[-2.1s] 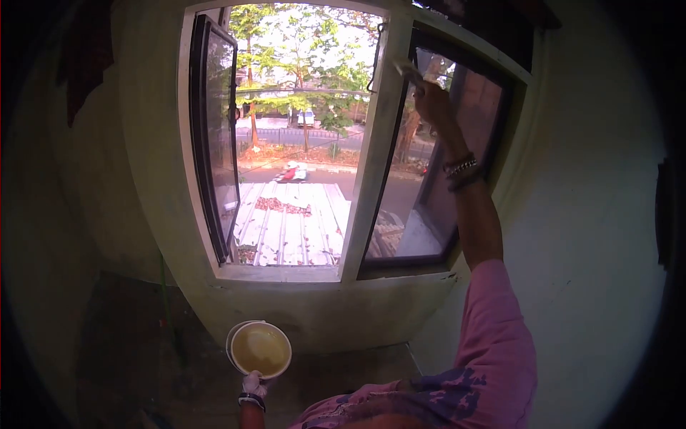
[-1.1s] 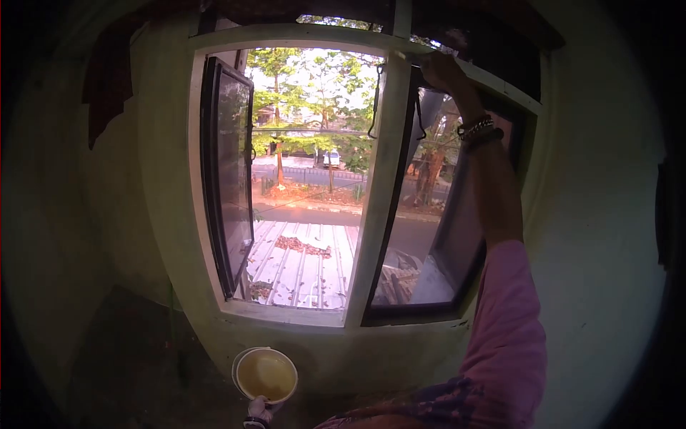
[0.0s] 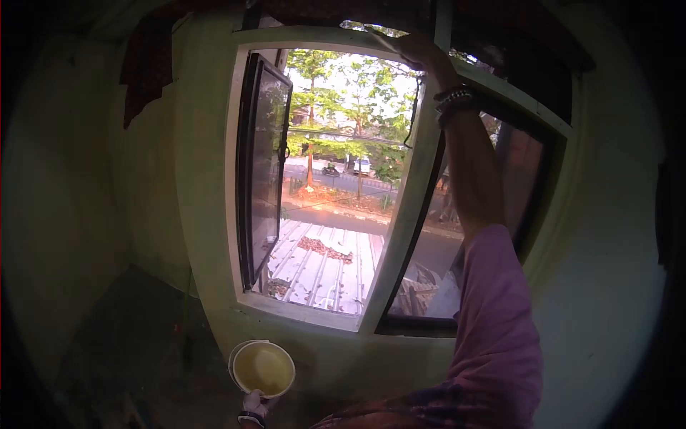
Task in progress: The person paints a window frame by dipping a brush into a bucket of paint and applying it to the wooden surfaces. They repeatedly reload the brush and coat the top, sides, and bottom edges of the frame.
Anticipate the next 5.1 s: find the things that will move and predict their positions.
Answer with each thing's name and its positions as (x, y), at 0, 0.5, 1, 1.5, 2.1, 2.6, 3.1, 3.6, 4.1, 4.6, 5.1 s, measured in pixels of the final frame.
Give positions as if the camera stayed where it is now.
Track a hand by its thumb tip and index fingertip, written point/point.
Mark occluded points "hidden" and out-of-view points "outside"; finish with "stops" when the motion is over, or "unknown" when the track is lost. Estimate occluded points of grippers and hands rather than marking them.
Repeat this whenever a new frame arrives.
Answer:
white paint bucket: (263, 369) (241, 374) (249, 379) (263, 363) (267, 362) (276, 352) (276, 360) (271, 378) (263, 380) (265, 386) (309, 376)
paintbrush with dark handle: (390, 44) (364, 36) (357, 32) (311, 259) (292, 401) (288, 393) (262, 394) (240, 387) (272, 374) (253, 327) (232, 250)
left hand: (263, 395)/(263, 386) (240, 393)/(248, 395) (249, 401)/(249, 390) (257, 386)/(261, 380) (259, 386)/(265, 381) (258, 399)/(280, 404) (265, 387)/(278, 385) (233, 410)/(232, 387) (269, 379)/(267, 380) (270, 379)/(265, 378) (222, 267)/(227, 251)
right hand: (395, 48)/(398, 55) (362, 33)/(365, 37) (358, 22)/(358, 21) (323, 275)/(319, 274) (281, 386)/(286, 394) (288, 374)/(280, 383) (287, 381)/(278, 392) (298, 384)/(296, 384) (291, 386)/(294, 381) (295, 391)/(295, 384) (334, 383)/(336, 384)

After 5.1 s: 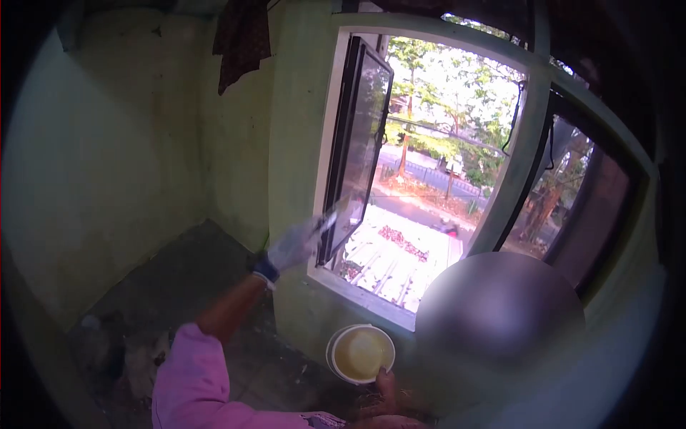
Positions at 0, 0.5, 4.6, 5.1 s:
white paint bucket: (361, 354) (415, 378) hidden hidden
paintbrush with dark handle: (330, 220) (370, 121) hidden hidden
left hand: (318, 234)/(326, 220) (354, 127)/(366, 127) unknown
right hand: (381, 366)/(382, 369) (422, 392)/(416, 394) unknown

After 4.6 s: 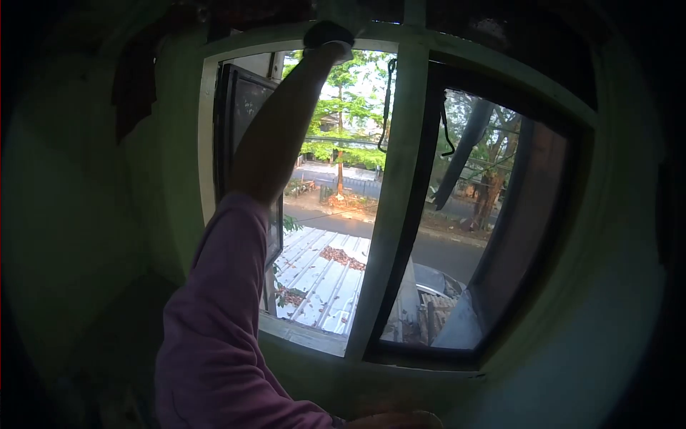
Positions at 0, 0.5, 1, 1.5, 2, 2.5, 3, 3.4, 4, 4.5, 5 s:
white paint bucket: hidden hidden (417, 427) outside outside outside outside outside stops
paintbrush with dark handle: hidden hidden (396, 50) (391, 210) (365, 302) (372, 420) (386, 417) (375, 412) (341, 296) (335, 310) (344, 281)

